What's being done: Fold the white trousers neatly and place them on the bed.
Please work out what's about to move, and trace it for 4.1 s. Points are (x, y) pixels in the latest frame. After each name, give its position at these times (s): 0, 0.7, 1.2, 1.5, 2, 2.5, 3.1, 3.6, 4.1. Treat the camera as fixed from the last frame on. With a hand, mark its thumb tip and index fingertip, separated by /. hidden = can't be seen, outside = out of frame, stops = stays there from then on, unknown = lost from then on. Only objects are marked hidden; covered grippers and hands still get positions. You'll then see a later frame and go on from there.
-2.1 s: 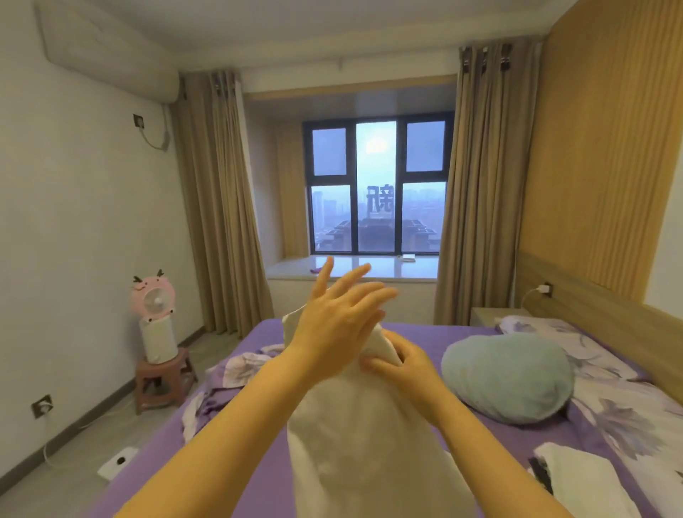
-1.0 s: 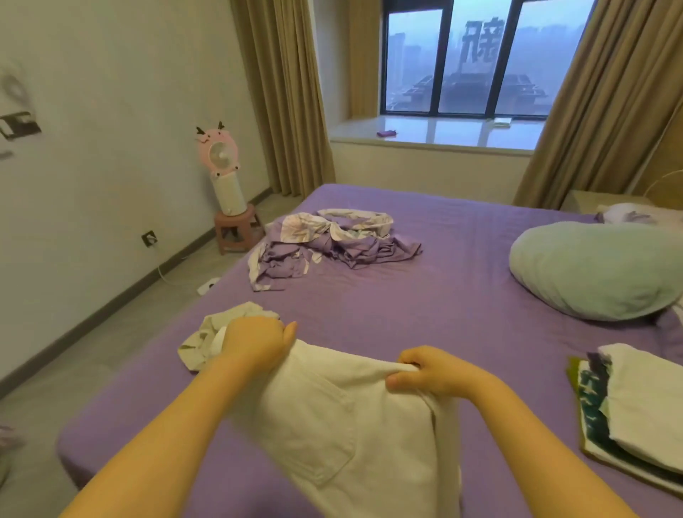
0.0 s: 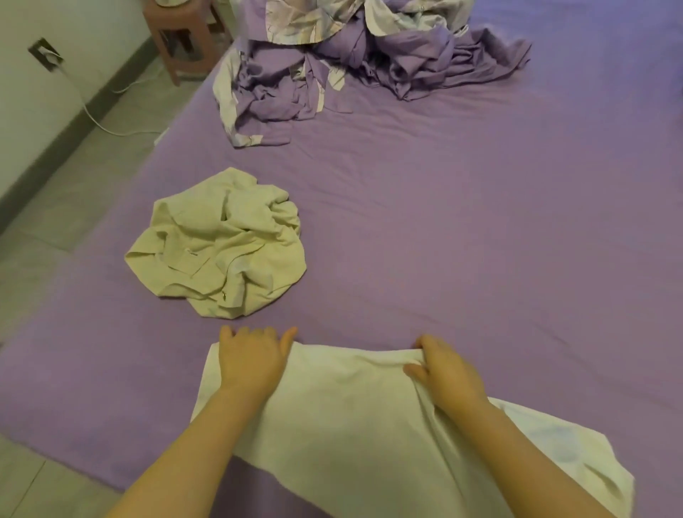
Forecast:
white trousers: (374, 438) (405, 450) (414, 453) (412, 435) (500, 510) (499, 464) outside (503, 481) (458, 463)
left hand: (286, 335)/(263, 358) (442, 383)/(448, 364) (452, 353)/(449, 343) outside/(580, 492) (592, 460)/(580, 452) (665, 496)/(638, 456) outside/(657, 498) (514, 473)/(500, 414) (573, 514)/(570, 464)
right hand: (407, 359)/(414, 351) (473, 419)/(469, 393) (564, 418)/(574, 432) (580, 427)/(586, 406) outside outside outside (509, 439)/(519, 397) outside

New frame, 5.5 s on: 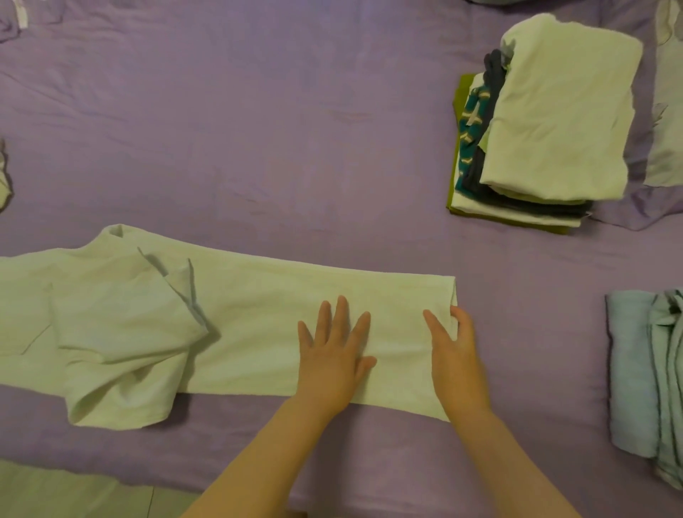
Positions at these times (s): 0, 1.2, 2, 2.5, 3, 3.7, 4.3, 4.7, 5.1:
white trousers: (219, 326) (201, 327) (161, 308) (166, 331) (182, 333) (177, 308) (188, 327) (157, 290) (161, 302)
left hand: (370, 354)/(362, 309) (144, 346)/(131, 308) (195, 357)/(164, 298) (343, 391)/(334, 341) (366, 398)/(360, 353) (256, 282)/(269, 256) (214, 260)/(220, 251) (272, 270)/(272, 261) (280, 267)/(280, 231)
right hand: (401, 339)/(415, 317) (256, 361)/(279, 330) (250, 306)/(260, 293) (433, 370)/(449, 356) (423, 339)/(451, 305) (430, 300)/(432, 286) (406, 294)/(413, 285) (409, 291)/(420, 282) (367, 298)/(360, 256)

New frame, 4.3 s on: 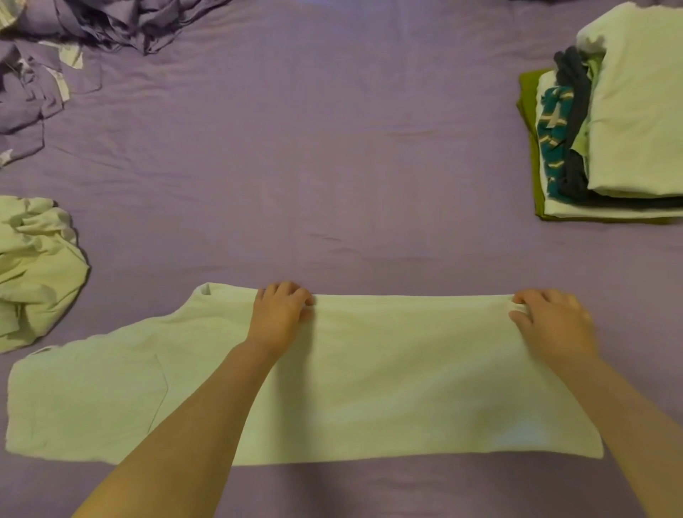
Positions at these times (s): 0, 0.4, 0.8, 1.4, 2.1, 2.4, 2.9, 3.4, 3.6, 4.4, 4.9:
white trousers: (299, 379) (264, 347) (277, 361) (285, 376) (306, 374) (293, 371) (228, 369) (192, 377) (191, 387) (139, 451) (324, 419)
left hand: (309, 305)/(310, 295) (368, 307)/(362, 297) (378, 303)/(371, 266) (260, 322)/(226, 292) (280, 398)/(253, 371) (224, 433)/(195, 406) (110, 406)/(75, 369) (110, 400)/(89, 360) (75, 400)/(27, 377) (1, 402)/(44, 374) (206, 399)/(196, 356)
right hand: (516, 312)/(518, 301) (518, 308)/(524, 296) (478, 322)/(463, 281) (309, 360)/(316, 315) (316, 418)/(326, 362) (322, 425)/(327, 370) (142, 426)/(136, 378) (91, 428)/(120, 380) (96, 435)/(120, 384) outside (260, 398)/(266, 338)

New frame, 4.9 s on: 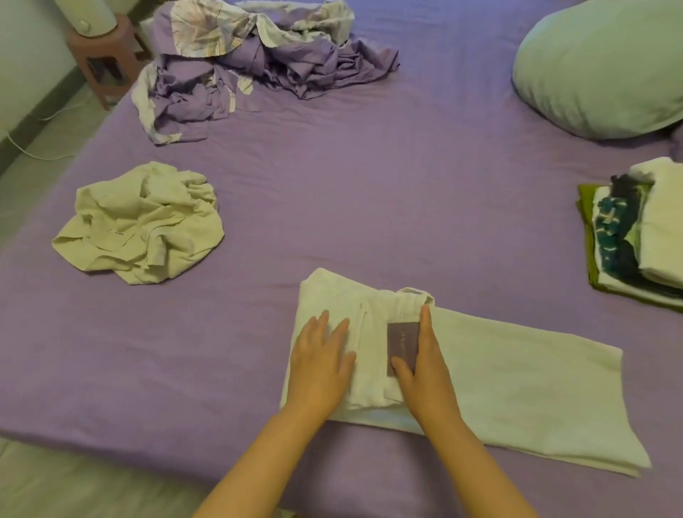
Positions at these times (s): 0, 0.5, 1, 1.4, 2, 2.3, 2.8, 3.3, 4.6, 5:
white trousers: (459, 374) (505, 373) (523, 374) (486, 357) (454, 348) (441, 350) (534, 370) (627, 393) (665, 398) outside
left hand: (351, 345)/(343, 313) (377, 362)/(363, 328) (389, 344)/(375, 308) (378, 324)/(367, 292) (364, 326)/(351, 294) (320, 330)/(312, 317) (420, 302)/(460, 317) (538, 386)/(529, 339) (526, 357)/(511, 358) outside
right hand: (396, 354)/(428, 302) (443, 383)/(475, 344) (437, 364)/(466, 330) (417, 356)/(433, 328) (396, 345)/(408, 326) (338, 359)/(357, 327) (448, 343)/(448, 303) (649, 395)/(655, 351) (667, 398)/(679, 386) outside

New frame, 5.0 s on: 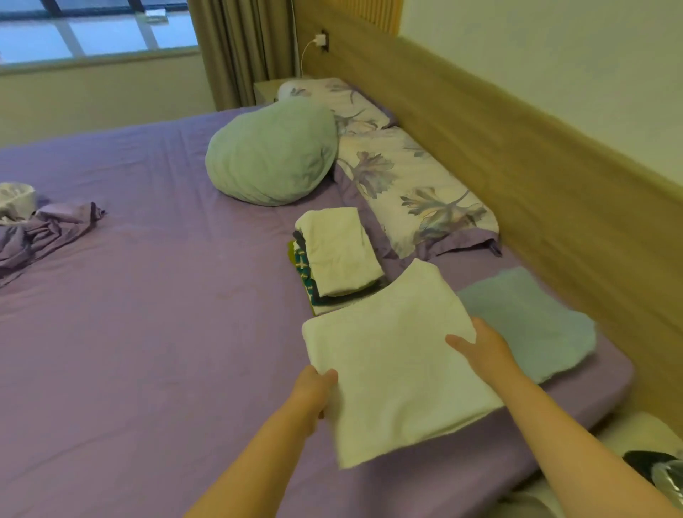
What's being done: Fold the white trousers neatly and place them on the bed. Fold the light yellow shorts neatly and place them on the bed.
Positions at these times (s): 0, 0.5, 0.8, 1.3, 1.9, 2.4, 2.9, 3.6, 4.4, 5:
white trousers: (397, 361) (527, 318) (533, 317) (522, 322) (511, 312) stops
left hand: (330, 371)/(328, 370) (477, 336)/(470, 320) (492, 332)/(483, 323) (478, 344)/(470, 341) (403, 382)/(382, 380) outside unknown
right hand: (446, 335)/(454, 324) (579, 299)/(572, 285) (578, 297)/(575, 282) (564, 319)/(554, 302) (440, 357)/(434, 345) outside unknown

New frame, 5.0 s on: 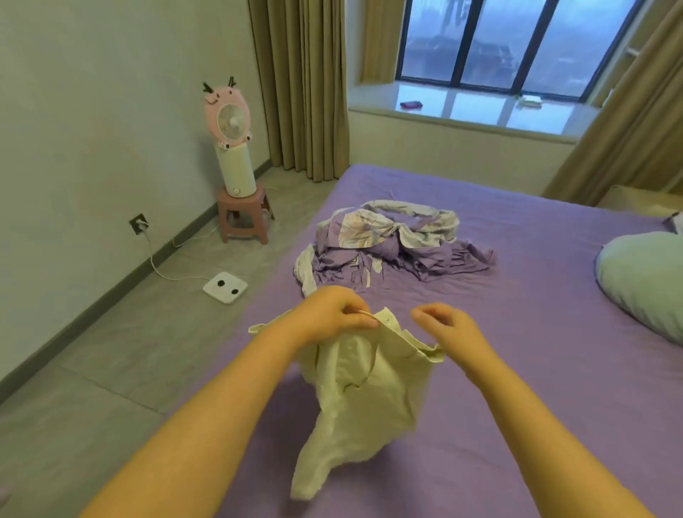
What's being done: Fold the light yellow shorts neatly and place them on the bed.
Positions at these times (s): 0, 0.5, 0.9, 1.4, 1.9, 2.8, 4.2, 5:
light yellow shorts: (357, 390) (455, 440) (475, 462) outside outside outside outside outside
left hand: (376, 324)/(372, 326) (511, 341)/(501, 336) (557, 408)/(502, 380) (497, 444)/(488, 467) outside outside (562, 496)/(549, 482) (533, 426)/(522, 410)
right hand: (411, 314)/(408, 320) (507, 343)/(496, 341) (670, 420)/outside outside outside outside outside (654, 481)/(657, 466)

